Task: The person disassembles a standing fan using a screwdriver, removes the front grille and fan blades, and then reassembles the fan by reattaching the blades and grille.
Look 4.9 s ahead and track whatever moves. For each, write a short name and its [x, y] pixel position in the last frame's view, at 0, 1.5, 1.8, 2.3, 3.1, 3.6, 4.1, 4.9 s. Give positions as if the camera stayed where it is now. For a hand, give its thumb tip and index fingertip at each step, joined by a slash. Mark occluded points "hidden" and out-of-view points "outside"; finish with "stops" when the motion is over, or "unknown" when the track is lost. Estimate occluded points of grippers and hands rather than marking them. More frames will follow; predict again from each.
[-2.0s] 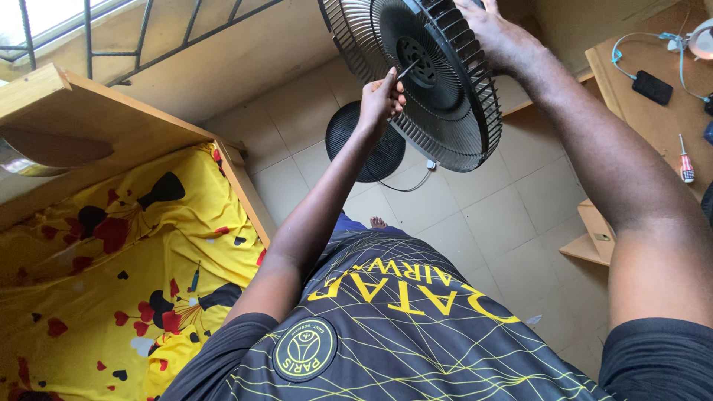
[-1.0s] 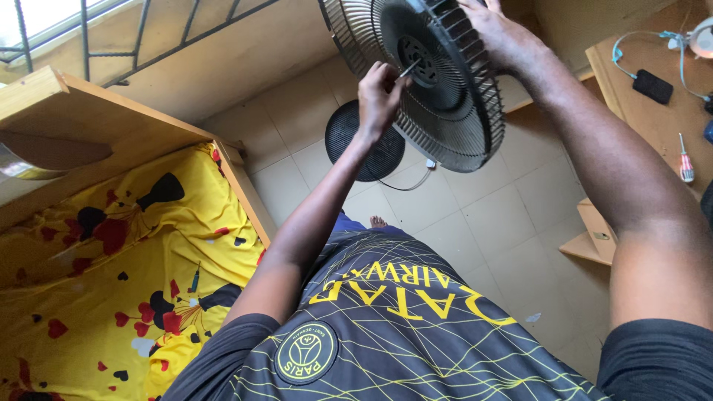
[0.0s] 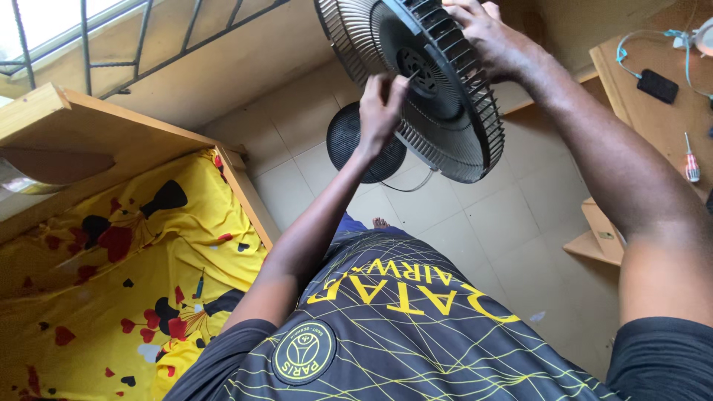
left hand: [396, 74]/[394, 88] [401, 79]/[395, 93] [405, 81]/[395, 88] [417, 77]/[418, 94] [413, 80]/[419, 99] [411, 90]/[408, 78] [398, 88]/[394, 80] [404, 81]/[409, 97]
right hand: [461, 78]/[435, 41] [454, 70]/[432, 34] [460, 77]/[435, 40] [469, 78]/[445, 47] [482, 62]/[462, 47] [466, 90]/[443, 28] [453, 82]/[426, 24] [571, 104]/[558, 100]

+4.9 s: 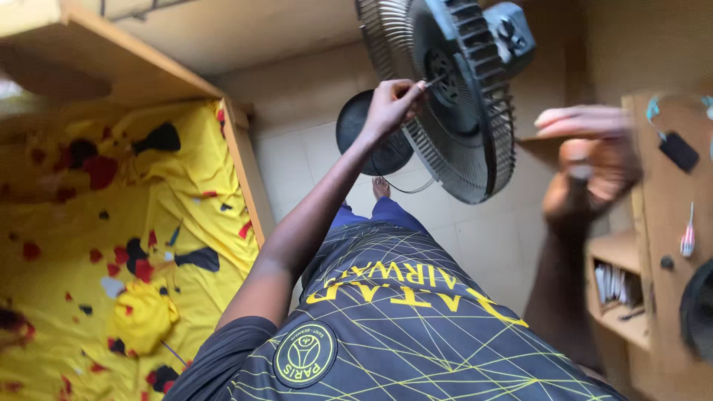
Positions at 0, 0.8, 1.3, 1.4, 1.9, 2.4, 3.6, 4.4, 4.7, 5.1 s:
black standing fan: [446, 82] [457, 92] [451, 88] [453, 87] [458, 88] [454, 85] [455, 82] [450, 84] [450, 88] [265, 30]
left hand: [422, 83]/[423, 101] [435, 90]/[429, 104] [435, 81]/[436, 105] [433, 85]/[432, 95] [434, 92]/[418, 90] [432, 101]/[426, 101] [432, 94]/[429, 91] [431, 99]/[428, 97] [435, 100]/[429, 99] [410, 106]/[398, 94]
right hand: [587, 152]/[574, 143] [526, 67]/[493, 57] [522, 70]/[489, 61] [522, 71]/[489, 60] [522, 70]/[490, 58] [522, 69]/[492, 54] [518, 68]/[499, 48] [520, 67]/[505, 46] [518, 70]/[508, 47] [579, 96]/[557, 78]

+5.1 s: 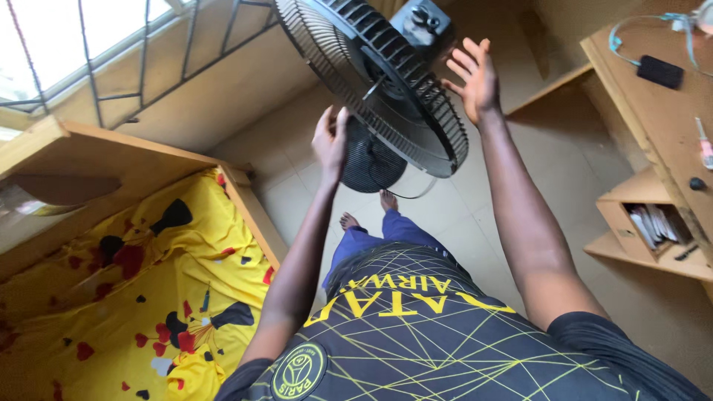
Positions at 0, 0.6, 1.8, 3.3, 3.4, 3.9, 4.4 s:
three-blade fan propeller: hidden hidden outside [543, 171] [489, 194] [363, 300] [351, 289]
left hand: [342, 114]/[330, 108] [439, 204]/[411, 176] [658, 164]/[669, 142] [530, 192]/[515, 184] [489, 220]/[475, 212] [368, 320]/[355, 322] [349, 302]/[323, 294]
right hand: [485, 52]/[465, 44] [614, 172]/[599, 182] [707, 192]/outside [590, 193]/[601, 162] [553, 214]/[564, 190] [401, 316]/[377, 287] [359, 306]/[349, 279]

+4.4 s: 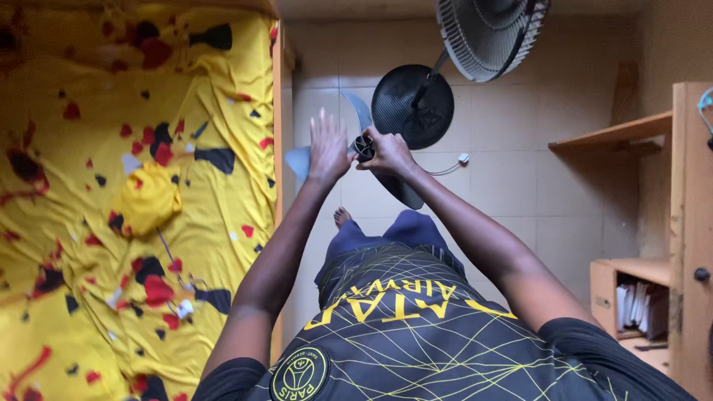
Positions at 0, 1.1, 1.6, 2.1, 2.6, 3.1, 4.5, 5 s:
black standing fan: [492, 22] [492, 22] [492, 22] [492, 22] [568, 32] [564, 38] [550, 36] [564, 39]
three-blade fan propeller: [363, 147] [438, 74] [483, 55] [495, 48] [503, 50] [508, 52] [519, 48] [526, 45]
left hand: [359, 149]/[341, 119] [429, 88]/[429, 63] [473, 64]/[469, 42] [487, 59]/[480, 36] [505, 64]/[500, 37] [512, 68]/[506, 41] [519, 48]/[514, 54] [526, 56]/[516, 22]
right hand: [361, 168]/[368, 137] [428, 91]/[439, 62] [559, 58]/[540, 58] [684, 101]/[668, 93] outside outside outside outside

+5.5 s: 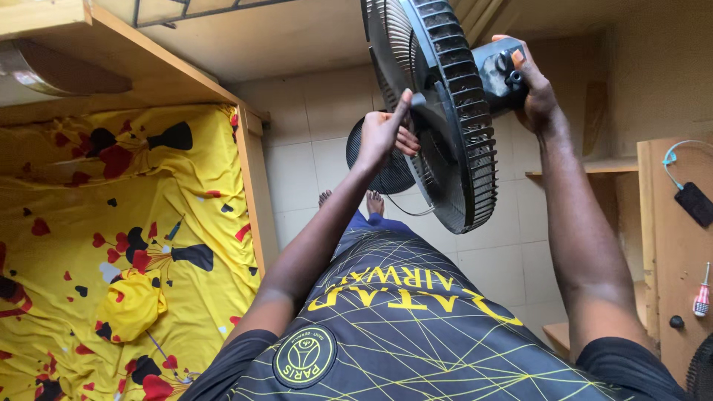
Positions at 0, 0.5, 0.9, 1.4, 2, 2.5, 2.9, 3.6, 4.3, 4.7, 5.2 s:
black standing fan: [449, 102] [449, 107] [451, 105] [451, 105] [455, 104] [455, 108] [453, 106] [465, 109] [467, 97] [460, 105] [461, 105]
three-blade fan propeller: [418, 108] [416, 116] [419, 111] [420, 110] [425, 114] [427, 114] [422, 111] [434, 114] [434, 104] [429, 110] [433, 111]
left hand: [404, 99]/[407, 135] [406, 102]/[410, 130] [418, 125]/[411, 101] [423, 127]/[420, 122] [421, 115]/[414, 92] [400, 146]/[422, 142] [397, 105]/[415, 93] [431, 123]/[423, 104] [420, 111]/[428, 115] [433, 134]/[419, 89] [417, 126]/[417, 125]
right hand: [521, 55]/[498, 41] [520, 58]/[500, 42] [522, 61]/[501, 43] [532, 55]/[500, 45] [532, 54]/[505, 42] [534, 56]/[508, 43] [531, 58]/[506, 43] [539, 56]/[513, 43] stops

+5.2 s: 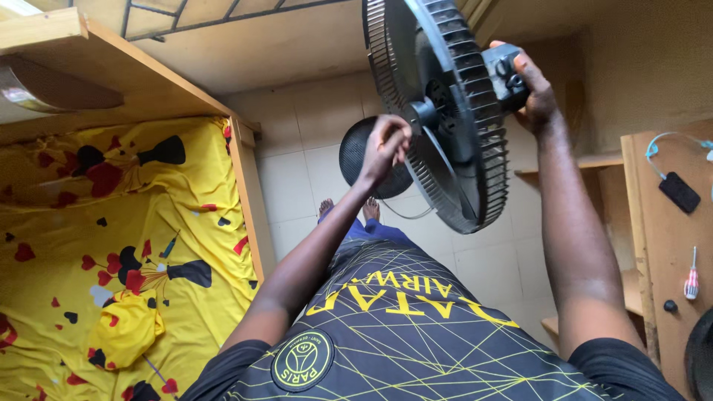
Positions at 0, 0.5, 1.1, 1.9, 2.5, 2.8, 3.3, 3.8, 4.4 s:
black standing fan: [450, 105] [465, 120] stops
three-blade fan propeller: [422, 113] [433, 129] [437, 138] [435, 126] [436, 125] [439, 125] [435, 121] stops
left hand: [408, 129]/[408, 127] [419, 127]/[420, 142] [430, 136]/[432, 152] [422, 125]/[425, 137] [420, 126]/[422, 142] [433, 132]/[427, 133] [433, 134]/[422, 131] stops
right hand: [522, 57]/[495, 45] [585, 63]/[562, 44] [426, 204]/[414, 204] [444, 147]/[429, 144] [443, 145]/[426, 138] [427, 178]/[429, 168] [456, 110]/[446, 124] [459, 108]/[447, 123] [451, 117]/[453, 111]

